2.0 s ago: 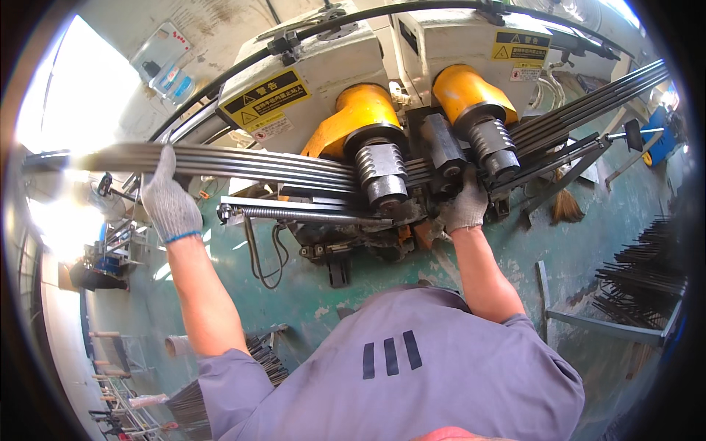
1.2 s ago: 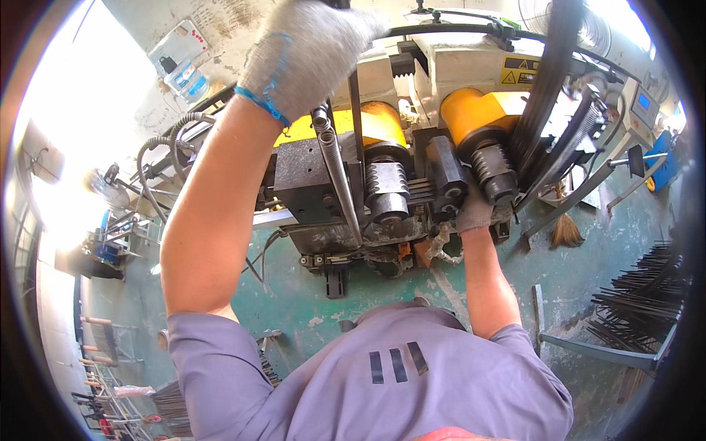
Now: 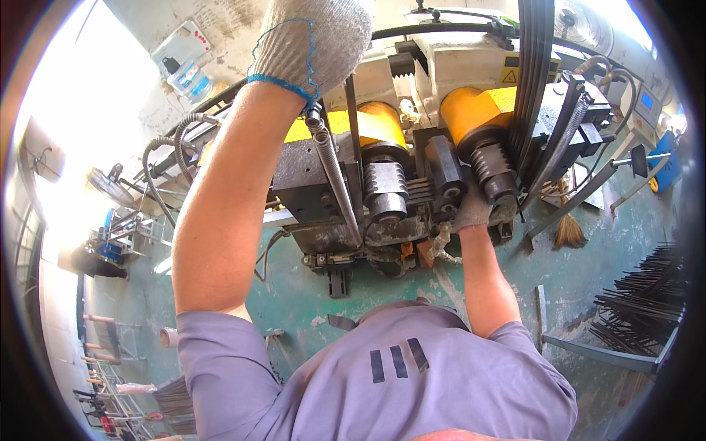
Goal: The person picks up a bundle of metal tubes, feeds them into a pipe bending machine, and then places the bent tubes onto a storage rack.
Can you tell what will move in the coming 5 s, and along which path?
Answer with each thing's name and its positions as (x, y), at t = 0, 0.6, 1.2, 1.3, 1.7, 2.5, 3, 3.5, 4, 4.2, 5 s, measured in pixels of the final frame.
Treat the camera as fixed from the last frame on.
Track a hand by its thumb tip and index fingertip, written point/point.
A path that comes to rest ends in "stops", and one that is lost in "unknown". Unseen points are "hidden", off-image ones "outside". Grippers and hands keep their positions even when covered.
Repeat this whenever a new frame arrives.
bundle of metal tubes: (420, 191) (424, 203) (424, 199) (424, 197) (425, 197) (396, 332) outside hidden hidden hidden hidden
left hand: outside (342, 42)/(336, 30) (364, 37)/(347, 30) (359, 39)/(341, 32) (356, 41)/(347, 47) (195, 408)/(183, 401) outside outside outside outside outside
right hand: (467, 170)/(476, 162) (464, 178)/(463, 171) (461, 181)/(461, 175) (459, 182)/(460, 175) (459, 181)/(456, 175) (435, 219)/(436, 207) (158, 400)/(154, 388) unknown

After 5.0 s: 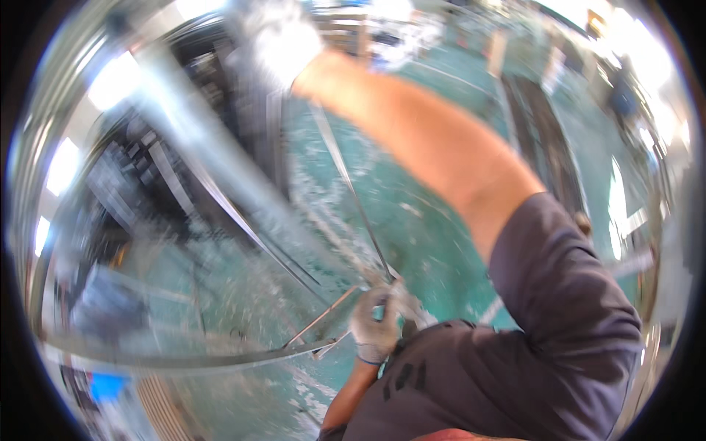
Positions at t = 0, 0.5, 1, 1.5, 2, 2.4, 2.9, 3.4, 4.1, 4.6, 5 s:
bundle of metal tubes: hidden hidden hidden (555, 213) (573, 220) (582, 239) (583, 280) (600, 390) outside hidden outside
left hand: (391, 298)/(388, 292) (518, 235)/(520, 230) (586, 212)/(587, 209) (583, 213)/(584, 210) (604, 258)/(609, 253) (576, 257)/(572, 264) (591, 301)/(591, 302) (632, 361)/(632, 362) (652, 350)/(649, 355) unknown
right hand: (251, 52)/(248, 36) (544, 300)/(553, 294) (549, 269)/(562, 274) (559, 270)/(559, 277) (576, 261)/(573, 269) (564, 339)/(561, 351) outside outside unknown

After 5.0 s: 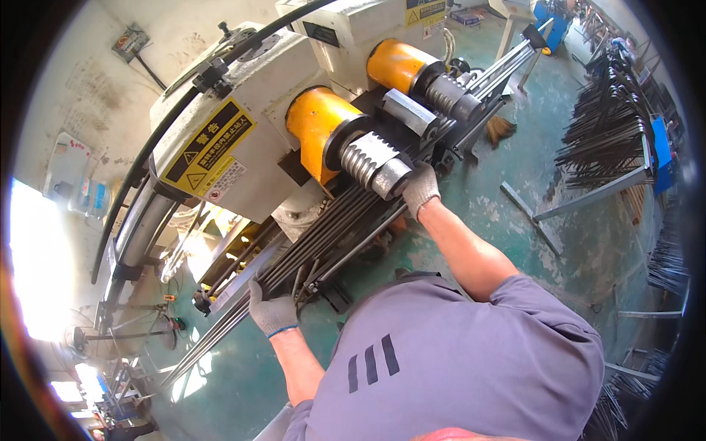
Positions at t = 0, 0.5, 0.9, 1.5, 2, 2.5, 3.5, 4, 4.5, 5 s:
bundle of metal tubes: (381, 193) (395, 170) (392, 193) (373, 187) (372, 183) (358, 197) (434, 184) (417, 174) (400, 158) (375, 159)
left hand: (247, 283)/(258, 269) (250, 277)/(261, 263) (233, 301)/(238, 292) (244, 304)/(250, 288) (182, 374)/(184, 364) (181, 372)/(182, 362) (248, 360)/(251, 347) (286, 295)/(291, 284) (271, 298)/(281, 285) (242, 302)/(245, 281)
right hand: (398, 174)/(392, 170) (412, 157)/(401, 175) (438, 191)/(430, 203) (414, 210)/(415, 218) (453, 250)/(454, 258) (449, 260)/(449, 270) (437, 249)/(442, 251) (436, 222)/(440, 225) (445, 195)/(444, 193) (434, 160)/(429, 153)

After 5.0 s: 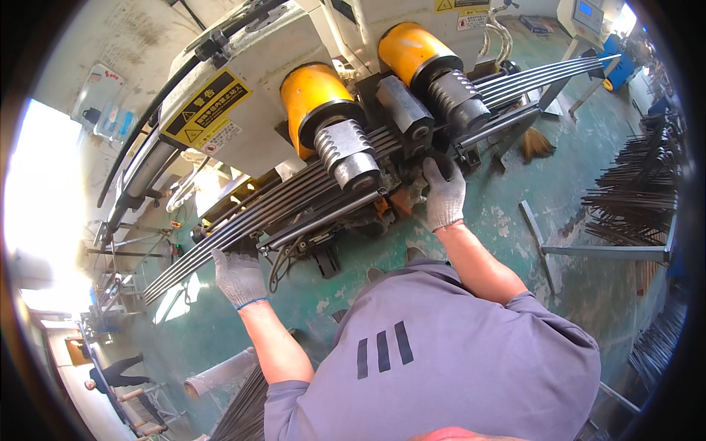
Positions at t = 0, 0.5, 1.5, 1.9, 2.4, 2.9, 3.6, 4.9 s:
bundle of metal tubes: (388, 140) (380, 142) (375, 149) (378, 148) (375, 151) (378, 151) (382, 158) (433, 159)
left hand: (212, 247)/(221, 229) (134, 227)/(144, 218) outside outside outside outside (228, 23)/(241, 18) (146, 169)/(147, 145)
right hand: (429, 161)/(428, 151) (441, 139)/(436, 133) (425, 105)/(430, 95) (424, 105)/(431, 95) (421, 107)/(430, 95) (424, 107)/(431, 95) (420, 117)/(416, 113) (459, 151)/(456, 140)

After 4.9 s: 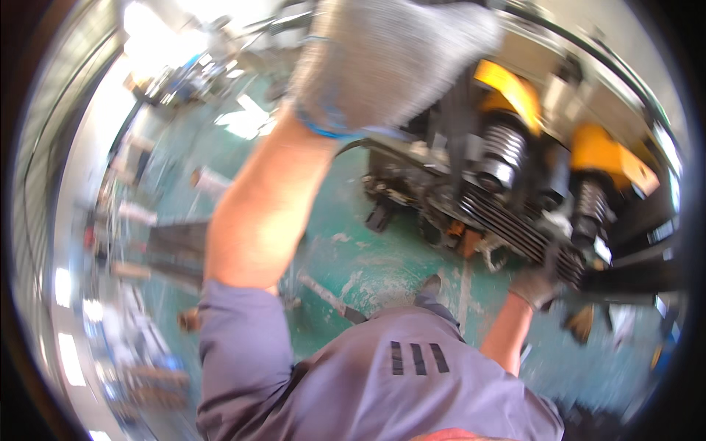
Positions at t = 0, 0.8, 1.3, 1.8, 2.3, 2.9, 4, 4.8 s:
bundle of metal tubes: (524, 237) (197, 303) (123, 440) outside hidden hidden hidden hidden
left hand: (488, 20)/(483, 12) (205, 399)/(198, 400) outside outside outside (172, 329)/(169, 325) (183, 299)/(181, 298) (184, 300)/(181, 297)
right hand: (553, 243)/(558, 235) (191, 220)/(193, 202) unknown

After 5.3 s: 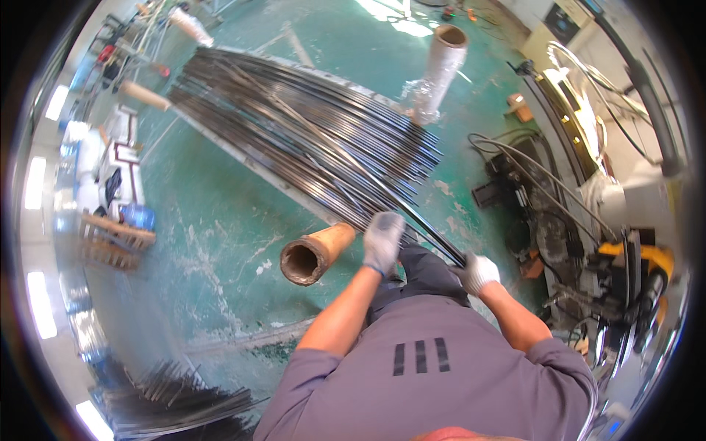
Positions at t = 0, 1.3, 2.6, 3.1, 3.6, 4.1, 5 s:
bundle of metal tubes: (342, 157) (573, 294) (623, 274) (619, 282) (624, 303) (614, 291) (622, 278)
left hand: (398, 219)/(397, 217) (561, 179)/(562, 184) (618, 166)/(618, 175) (618, 182)/(618, 189) (616, 166)/(616, 173) (612, 164)/(613, 169) (538, 46)/(544, 54)
right hand: (453, 268)/(466, 262) (580, 370)/(585, 369) (609, 297)/(611, 301) (614, 295)/(612, 292) (627, 299)/(619, 293) (592, 329)/(584, 323) (536, 330)/(530, 331)

